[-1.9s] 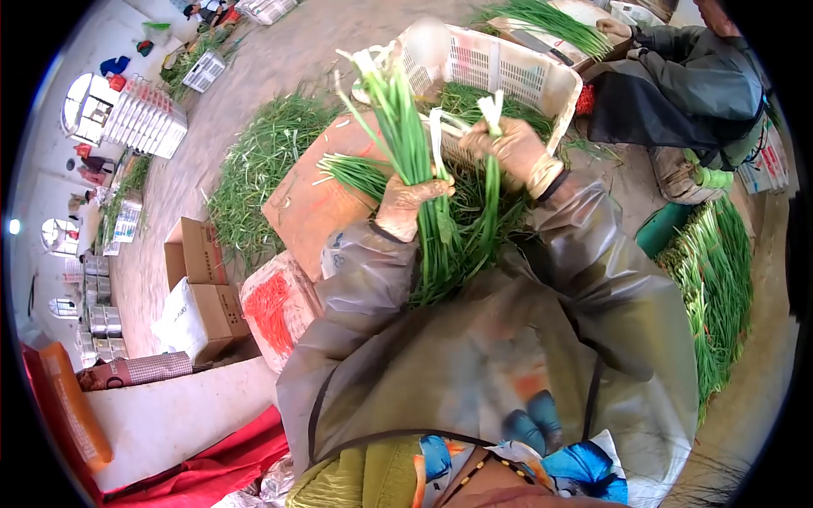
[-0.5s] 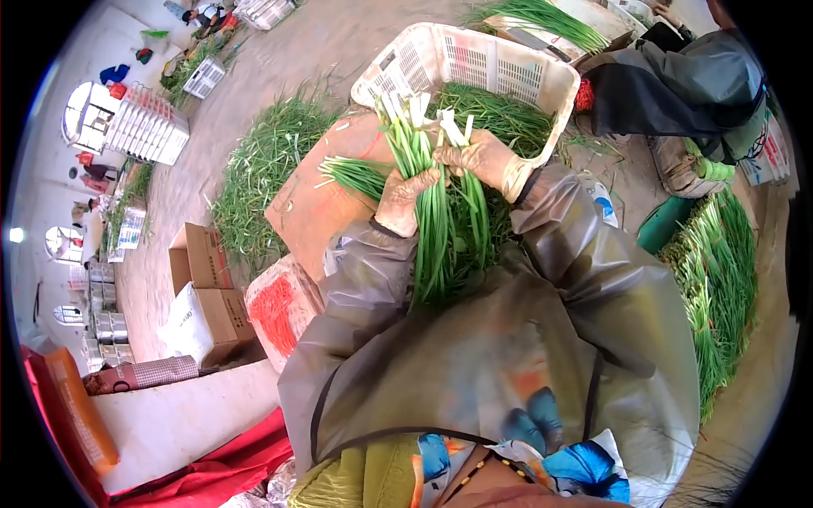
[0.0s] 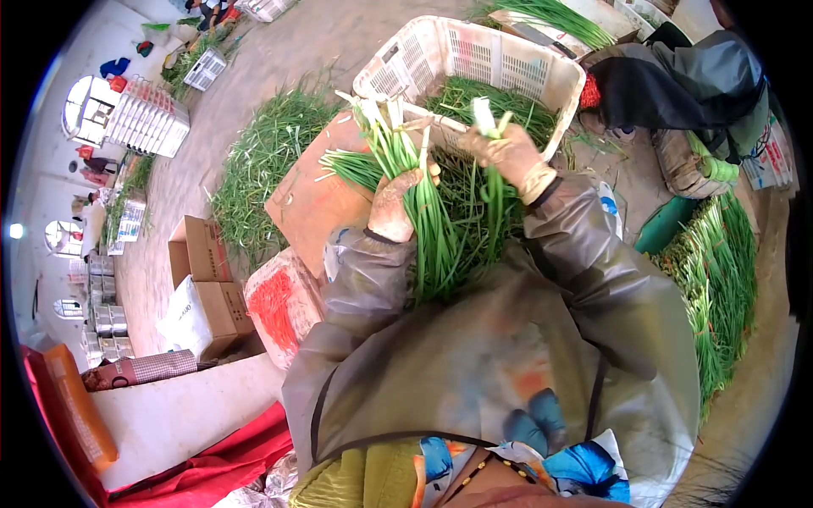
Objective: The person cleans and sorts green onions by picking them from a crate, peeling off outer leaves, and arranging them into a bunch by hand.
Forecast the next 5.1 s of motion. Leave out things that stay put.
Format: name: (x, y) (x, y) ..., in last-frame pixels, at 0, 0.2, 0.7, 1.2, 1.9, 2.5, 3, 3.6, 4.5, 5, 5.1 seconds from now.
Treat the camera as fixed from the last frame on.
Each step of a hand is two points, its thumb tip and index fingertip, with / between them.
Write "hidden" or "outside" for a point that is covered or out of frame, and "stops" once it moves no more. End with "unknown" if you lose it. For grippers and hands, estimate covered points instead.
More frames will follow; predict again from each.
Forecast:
bunch of green onions: (419, 184) (430, 191) (410, 194) (431, 197) (379, 197) (430, 194) (413, 206) (419, 209) (394, 215) (418, 201) (419, 198)
left hand: (418, 174)/(428, 163) (435, 176)/(435, 159) (417, 180)/(412, 163) (443, 188)/(435, 163) (379, 171)/(377, 156) (425, 185)/(446, 174) (423, 202)/(428, 191) (428, 197)/(427, 187) (397, 200)/(400, 191) (433, 195)/(424, 181) (436, 198)/(426, 185)
right hand: (463, 141)/(462, 140) (434, 164)/(431, 144) (457, 166)/(459, 163) (439, 180)/(441, 177) (496, 161)/(497, 163) (434, 162)/(431, 150) (473, 127)/(474, 136) (434, 177)/(436, 174) (455, 166)/(453, 155) (433, 188)/(436, 182) (436, 197)/(439, 190)

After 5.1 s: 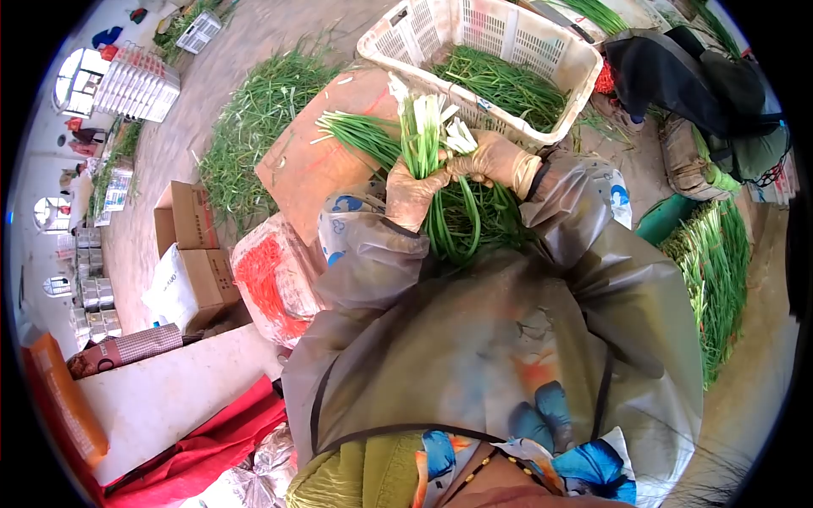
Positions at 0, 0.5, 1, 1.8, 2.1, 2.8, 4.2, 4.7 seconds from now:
bunch of green onions: (431, 168) (417, 179) (439, 182) (440, 179) (432, 190) (444, 188) (476, 177) (461, 189)
left hand: (448, 169)/(439, 154) (423, 159)/(425, 148) (441, 170)/(442, 150) (442, 166)/(435, 145) (426, 164)/(427, 157) (431, 167)/(436, 150) (448, 168)/(443, 145) (440, 166)/(433, 147)
right hand: (450, 168)/(452, 161) (482, 134)/(475, 131) (442, 147)/(446, 139) (440, 151)/(442, 138) (454, 137)/(457, 125) (449, 141)/(450, 139) (449, 136)/(448, 118) (442, 163)/(448, 152)

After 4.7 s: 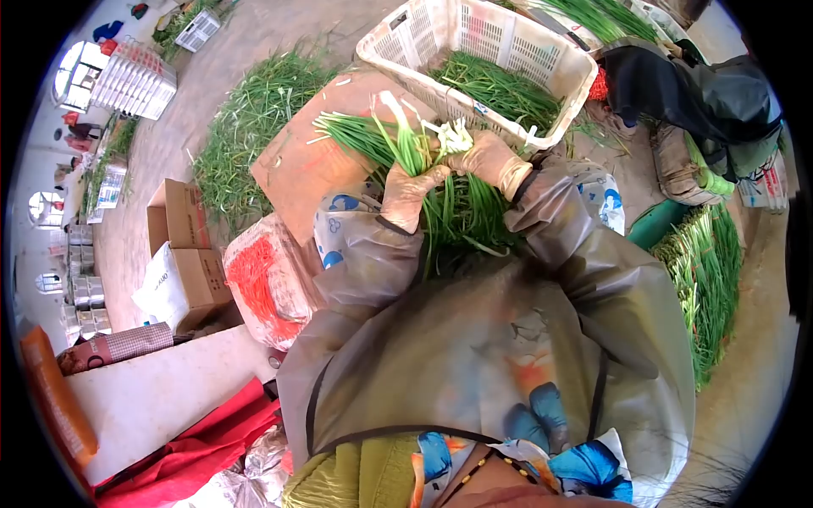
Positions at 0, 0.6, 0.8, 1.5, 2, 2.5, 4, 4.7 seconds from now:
bunch of green onions: (460, 188) (489, 184) (497, 162) (477, 177) (568, 117) (495, 174) (459, 164) (441, 186)
left hand: (441, 165)/(434, 147) (368, 154)/(359, 148) (406, 166)/(398, 148) (432, 179)/(439, 164) (405, 181)/(410, 165) (433, 173)/(445, 162) (480, 154)/(478, 122) (459, 177)/(474, 148)
right hand: (442, 163)/(447, 152) (464, 153)/(462, 142) (484, 111)/(479, 106) (447, 134)/(443, 121) (585, 50)/(574, 45) (464, 130)/(456, 122) (432, 107)/(425, 94) (425, 82)/(413, 76)

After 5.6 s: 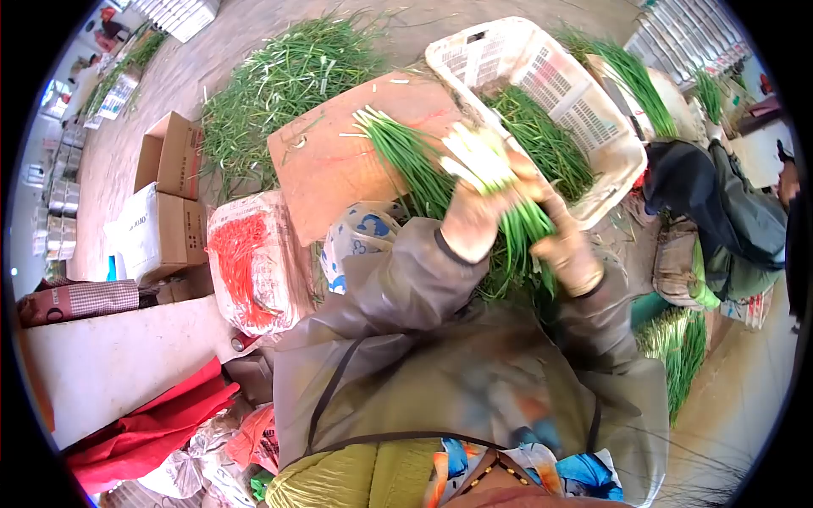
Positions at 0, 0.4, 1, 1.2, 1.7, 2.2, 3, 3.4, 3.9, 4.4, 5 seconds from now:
bunch of green onions: (508, 203) (483, 152) (392, 165) (399, 168) (398, 171) (389, 159) (384, 141) (397, 133) stops
left hand: (530, 199)/(530, 179) (427, 168)/(417, 159) (369, 162)/(361, 161) (378, 150)/(363, 151) (387, 164)/(361, 150) (381, 153)/(365, 140) (411, 183)/(417, 153) (445, 153)/(457, 137) (478, 171)/(487, 159) (479, 183)/(488, 168) (484, 186)/(491, 172)
right hand: (532, 232)/(535, 181) (465, 154)/(471, 138) (391, 134)/(407, 129) (408, 122)/(416, 122) (393, 121)/(396, 123) (401, 150)/(404, 144) (388, 82)/(389, 82) (518, 92)/(520, 94) (510, 125)/(511, 125) (504, 122)/(509, 120) (484, 153)/(488, 142)

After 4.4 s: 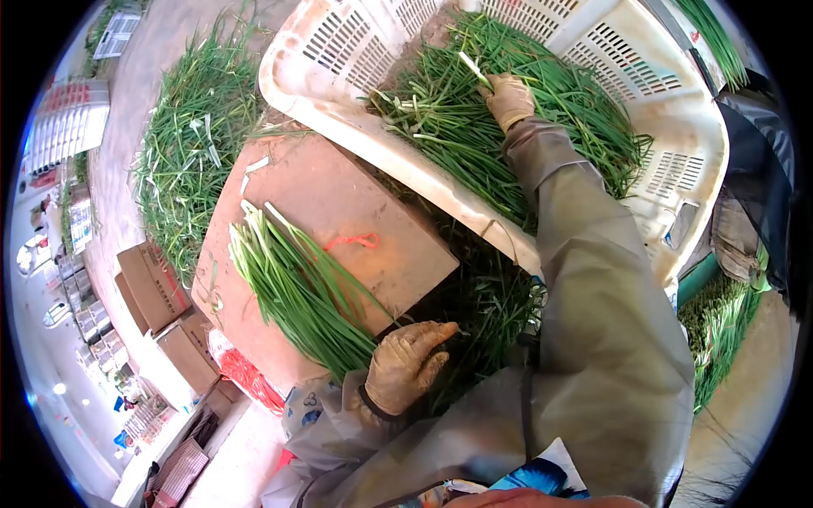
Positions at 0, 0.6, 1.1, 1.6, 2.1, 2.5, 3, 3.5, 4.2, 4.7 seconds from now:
bunch of unpeeled green onions: (457, 142) (456, 138) (572, 158) hidden outside outside outside outside outside outside
left hand: (442, 356)/(452, 329) (452, 360)/(460, 332) (463, 334)/(439, 282) (684, 306)/(682, 201) outside outside/(373, 505) outside outside outside outside/(415, 507)
right hand: (476, 98)/(484, 89) (460, 161)/(463, 135) (549, 154)/(538, 123) (632, 262)/(638, 206) outside outside outside outside outside outside

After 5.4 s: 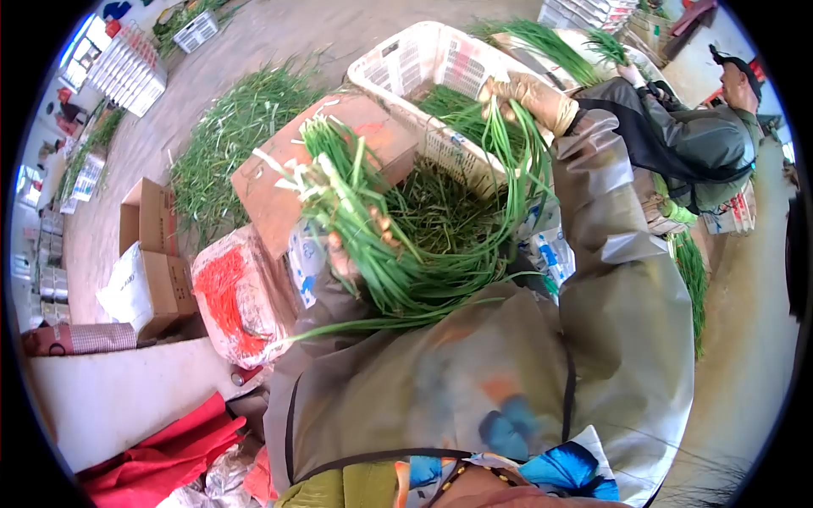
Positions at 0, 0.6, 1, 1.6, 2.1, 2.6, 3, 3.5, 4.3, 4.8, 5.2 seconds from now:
bunch of unpeeled green onions: (366, 239) (378, 238) (380, 237) (373, 242) (377, 241) (383, 239) (387, 239) (389, 242) (328, 260) (348, 249) (367, 237)
left hand: (328, 238)/(374, 209) (348, 229)/(389, 210) (352, 231)/(394, 203) (340, 238)/(380, 209) (352, 232)/(391, 213) (353, 229)/(387, 203) (353, 218)/(394, 201) (365, 219)/(384, 208) (287, 245)/(296, 214) (315, 243)/(332, 201) (339, 240)/(368, 203)
right hand: (490, 88)/(482, 96) (419, 203)/(407, 177) (390, 136)/(391, 130) (463, 113)/(470, 107) (406, 170)/(400, 160) (393, 178)/(394, 176) (415, 164)/(409, 154) (382, 182)/(391, 162) (476, 74)/(472, 67) (455, 96)/(452, 81) (373, 187)/(367, 167)

